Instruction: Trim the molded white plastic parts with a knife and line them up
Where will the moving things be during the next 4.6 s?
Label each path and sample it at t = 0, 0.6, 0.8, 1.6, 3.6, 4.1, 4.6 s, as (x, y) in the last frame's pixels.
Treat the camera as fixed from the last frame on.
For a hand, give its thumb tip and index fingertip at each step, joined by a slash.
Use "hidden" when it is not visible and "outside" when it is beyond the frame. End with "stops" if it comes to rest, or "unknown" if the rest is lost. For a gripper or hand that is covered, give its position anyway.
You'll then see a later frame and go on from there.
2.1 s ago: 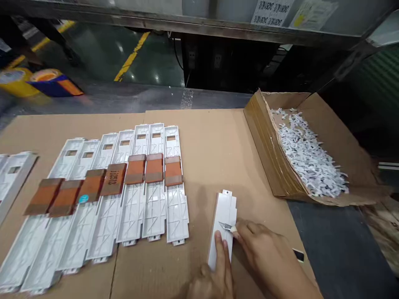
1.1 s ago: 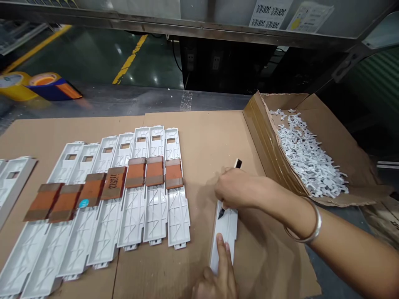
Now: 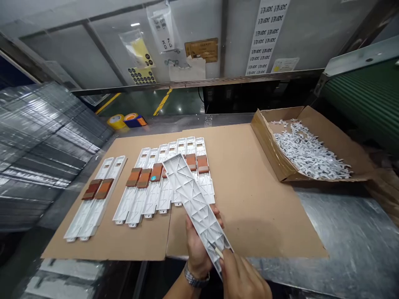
craft knife: (219, 252) (212, 279) (209, 283) (205, 280) (84, 266) stops
white ribbed plastic panel: (198, 211) (186, 226) (183, 228) (175, 226) (77, 241) (105, 206) hidden
left hand: (190, 212)/(213, 209) (179, 233)/(203, 223) (176, 234)/(199, 224) (168, 233)/(195, 224) (36, 251)/(84, 221) (85, 193)/(109, 186) unknown
right hand: (225, 258)/(222, 254) (225, 282)/(220, 270) (224, 286)/(218, 270) (220, 284)/(214, 267) (140, 231)/(124, 209) (123, 180)/(126, 169) (128, 171)/(132, 168)

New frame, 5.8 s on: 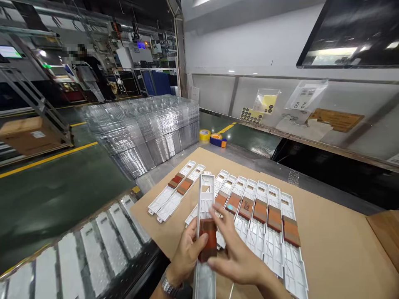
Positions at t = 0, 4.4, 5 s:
white ribbed plastic panel: (206, 241) (190, 185) (190, 185)
orange-brown taped block: (208, 238) (192, 190) (192, 190)
left hand: (208, 232)/(210, 214) outside outside

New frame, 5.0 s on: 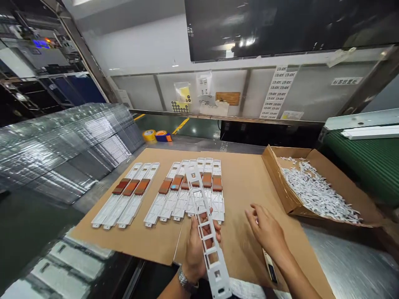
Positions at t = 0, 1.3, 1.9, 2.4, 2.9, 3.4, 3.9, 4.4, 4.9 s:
craft knife: (269, 263) (272, 216) (267, 218) (266, 218) (268, 216) (263, 203) (243, 190) (253, 203) (266, 219)
white plastic strip with square holes: (206, 230) (246, 233) stops
left hand: (197, 215)/(213, 213) (247, 243)/(248, 237) (246, 238)/(249, 236) (246, 240)/(249, 238) (248, 239)/(249, 239) (247, 238)/(248, 239) (247, 236)/(249, 240) (246, 235)/(248, 239) (247, 237)/(248, 235)
right hand: (250, 212)/(251, 208) (265, 215)/(257, 209) (255, 211)/(260, 220) (254, 211)/(260, 221) (254, 208)/(261, 218) (255, 208)/(257, 209) (244, 198)/(244, 197) unknown

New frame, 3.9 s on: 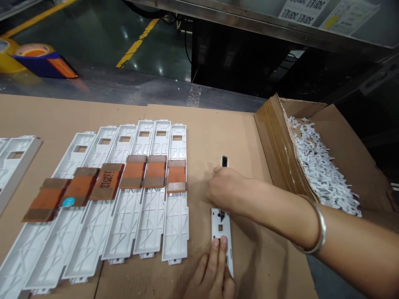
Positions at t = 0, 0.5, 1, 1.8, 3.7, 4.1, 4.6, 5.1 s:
craft knife: (223, 188) (240, 211) (258, 237) (260, 237) hidden (264, 245) (258, 235) (260, 236)
white plastic strip with square holes: (222, 248) (222, 252) (222, 257) (222, 256) (239, 247) (224, 259) (225, 258) (225, 253)
left hand: (225, 273)/(227, 270) (224, 276)/(226, 270) (224, 279)/(226, 261) (224, 277)/(224, 271) (208, 290)/(230, 257) (216, 295)/(214, 262) (228, 287)/(232, 250) (230, 277)/(231, 248)

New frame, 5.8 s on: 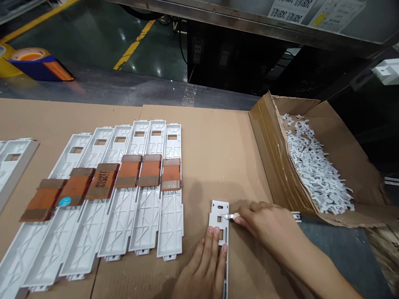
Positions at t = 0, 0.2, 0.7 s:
craft knife: (259, 217) (255, 205) (235, 184)
right hand: (240, 216)/(246, 219) (238, 209)/(245, 212) (230, 194)/(236, 200)

